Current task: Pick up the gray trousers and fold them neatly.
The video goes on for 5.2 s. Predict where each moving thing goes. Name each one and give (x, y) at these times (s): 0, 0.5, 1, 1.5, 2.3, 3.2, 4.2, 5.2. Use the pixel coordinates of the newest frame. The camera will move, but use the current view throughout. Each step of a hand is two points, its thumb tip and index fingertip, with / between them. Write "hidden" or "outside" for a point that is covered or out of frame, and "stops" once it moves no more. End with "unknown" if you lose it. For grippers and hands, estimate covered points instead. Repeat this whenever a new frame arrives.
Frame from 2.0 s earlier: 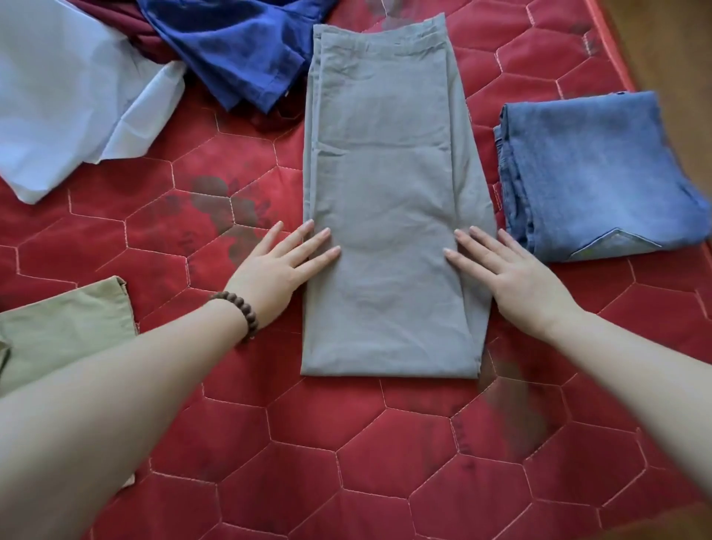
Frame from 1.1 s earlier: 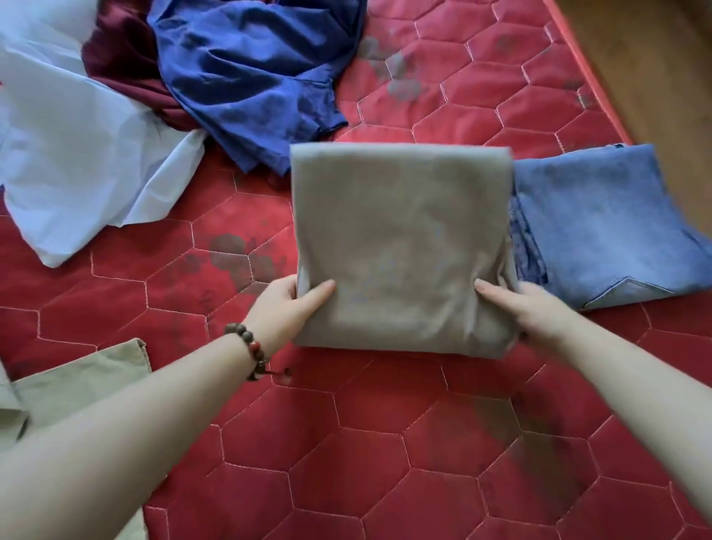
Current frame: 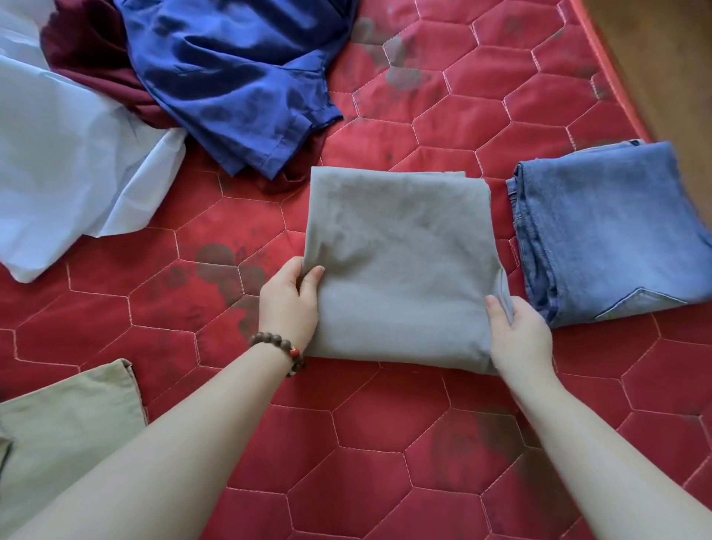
gray trousers: (403, 267) (412, 247) (439, 248) (390, 262) (396, 273) (401, 267) (433, 276) (433, 276)
folded blue jeans: (612, 232) (612, 232) (612, 232) (612, 232) (612, 232) (612, 232) (627, 230) (497, 251)
left hand: (317, 268)/(320, 272) (377, 283)/(368, 234) (372, 285)/(358, 233) (372, 285)/(354, 232) (399, 237)/(389, 194) (373, 301)/(333, 250) (567, 252)/(536, 208) (383, 271)/(368, 234)
right hand: (492, 295)/(497, 320) (387, 303)/(382, 262) (370, 255)/(365, 215) (405, 224)/(410, 186) (408, 238)/(412, 198) (422, 274)/(431, 230) (642, 247)/(663, 192) (522, 242)/(524, 185)

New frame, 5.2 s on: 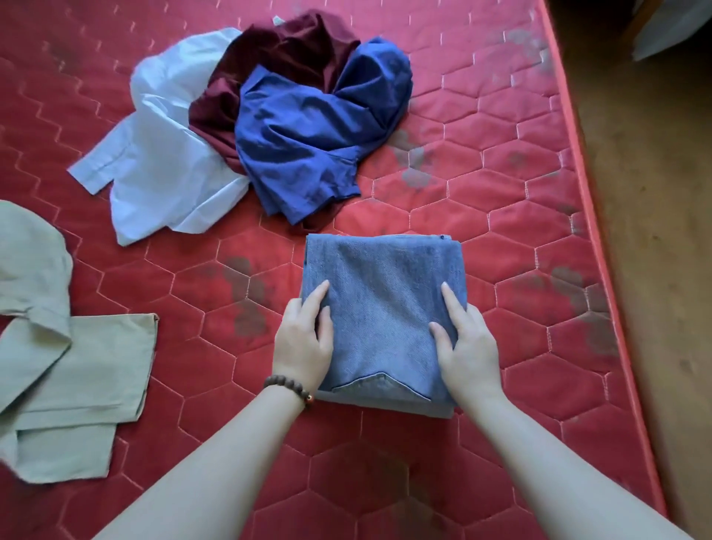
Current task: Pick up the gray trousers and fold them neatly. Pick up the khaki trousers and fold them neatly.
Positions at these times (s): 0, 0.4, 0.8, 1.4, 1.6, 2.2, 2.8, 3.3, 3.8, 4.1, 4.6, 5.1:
gray trousers: (384, 407) (356, 402) (372, 403) (540, 423) (532, 422) (532, 422) (532, 422) (532, 422) (532, 422) (532, 422) (532, 422) hidden
folded blue jeans: (384, 317) (368, 323) (369, 323) (534, 339) (543, 336) (531, 336) (548, 329) (548, 329) (548, 329) (548, 329) (548, 329) hidden
left hand: (325, 309)/(324, 281) (331, 321)/(322, 281) (335, 322)/(323, 279) (499, 346)/(475, 298) (525, 333)/(511, 283) (504, 315)/(498, 266) (520, 378)/(509, 329) (528, 377)/(515, 315) (259, 511)/(164, 411) outside outside outside
right hand: (433, 322)/(445, 282) (408, 331)/(424, 292) (412, 333)/(441, 292) (598, 348)/(614, 313) (554, 321)/(558, 286) (541, 308)/(558, 272) (601, 370)/(611, 339) (661, 395)/(678, 354) (583, 410)/(576, 300) outside/(177, 362) outside outside

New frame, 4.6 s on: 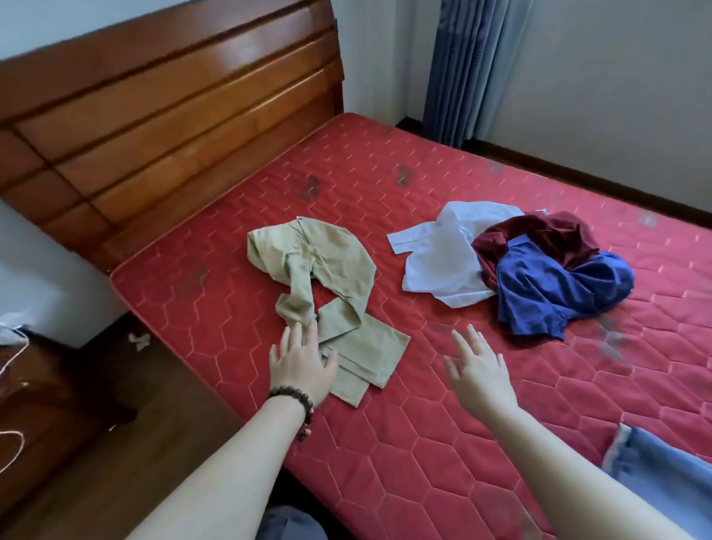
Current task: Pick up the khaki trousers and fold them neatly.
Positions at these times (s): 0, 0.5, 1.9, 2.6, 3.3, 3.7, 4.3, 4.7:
khaki trousers: (328, 289) (328, 289) (342, 310) (354, 297) (356, 271) (374, 162) (393, 104) (399, 72)
left hand: (332, 344)/(310, 314) (255, 275)/(245, 257) (284, 308)/(289, 277) (320, 276)/(321, 278) (316, 161)/(313, 160) outside outside outside
right hand: (446, 354)/(452, 329) (308, 280)/(322, 269) (361, 316)/(358, 311) (336, 290)/(339, 275) (350, 177)/(351, 160) (375, 31)/(364, 37) outside outside

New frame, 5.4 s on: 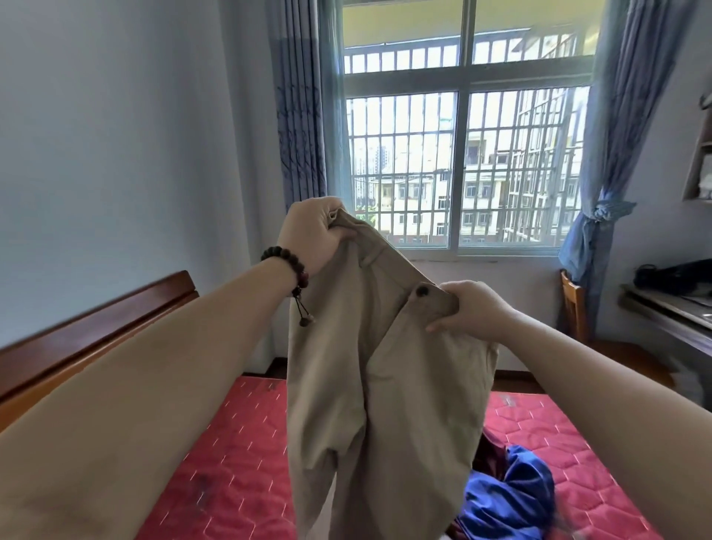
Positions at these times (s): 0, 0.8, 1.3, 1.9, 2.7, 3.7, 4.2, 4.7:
khaki trousers: (384, 390) (350, 378) (364, 393) (349, 368) (339, 370) (350, 353) (352, 355) (354, 362)
left hand: (352, 229)/(338, 231) (262, 252)/(240, 249) (256, 282)/(261, 289) (332, 241)/(333, 238) (299, 249)/(299, 244) (258, 208)/(262, 206) (240, 230)/(242, 229) (254, 228)/(255, 226)
right hand: (423, 330)/(434, 314) (474, 279)/(476, 269) (464, 266)/(469, 272) (365, 220)/(341, 241) (377, 265)/(378, 258) (411, 371)/(408, 353) (419, 333)/(444, 350) (420, 358)/(422, 355)

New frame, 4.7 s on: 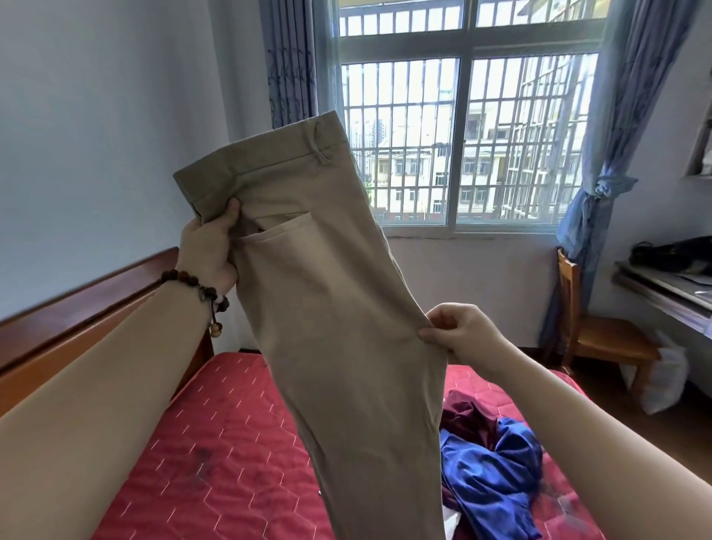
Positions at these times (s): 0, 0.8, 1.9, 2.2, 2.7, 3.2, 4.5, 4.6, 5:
khaki trousers: (350, 340) (364, 347) (458, 370) (493, 410) (592, 494) outside outside outside outside
left hand: (241, 198)/(243, 196) (275, 206)/(285, 204) (399, 299)/(399, 287) (425, 323)/(421, 319) (481, 456)/(493, 443) (568, 486)/(575, 467) outside outside outside
right hand: (418, 336)/(421, 332) (402, 309)/(402, 298) (524, 237)/(528, 225) (570, 289)/(570, 269) outside outside outside outside outside

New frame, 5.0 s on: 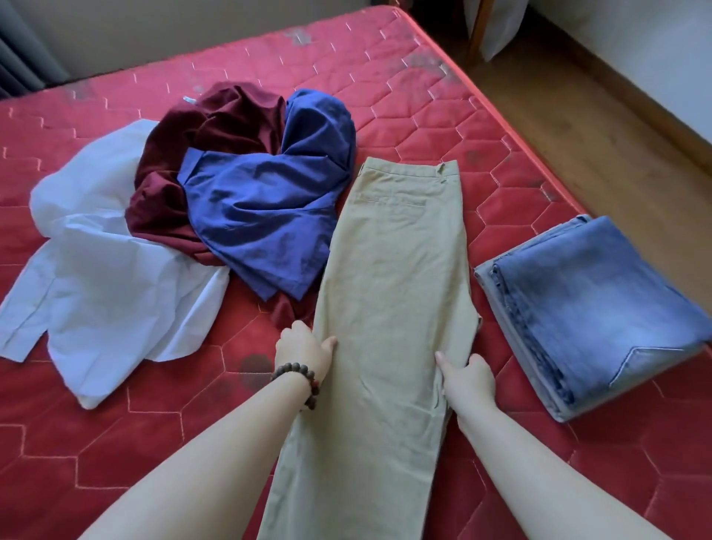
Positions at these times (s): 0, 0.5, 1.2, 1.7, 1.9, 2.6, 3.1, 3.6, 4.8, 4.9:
khaki trousers: (384, 351) (385, 421) (388, 426) (398, 383) (396, 352) (394, 331) (395, 329) (395, 344) (373, 496) (373, 511)
left hand: (331, 333)/(306, 335) (319, 438)/(287, 454) (376, 390)/(377, 352) (381, 376)/(363, 333) (381, 376)/(364, 330) (381, 381)/(366, 330) (382, 380)/(366, 330) (381, 376)/(366, 328) outside outside
right hand: (437, 350)/(450, 364) (453, 451)/(489, 439) (393, 407)/(391, 368) (375, 335)/(364, 308) (392, 291)/(391, 262) (360, 242)/(354, 219) (342, 248)/(344, 244) (364, 277)/(357, 253) outside outside

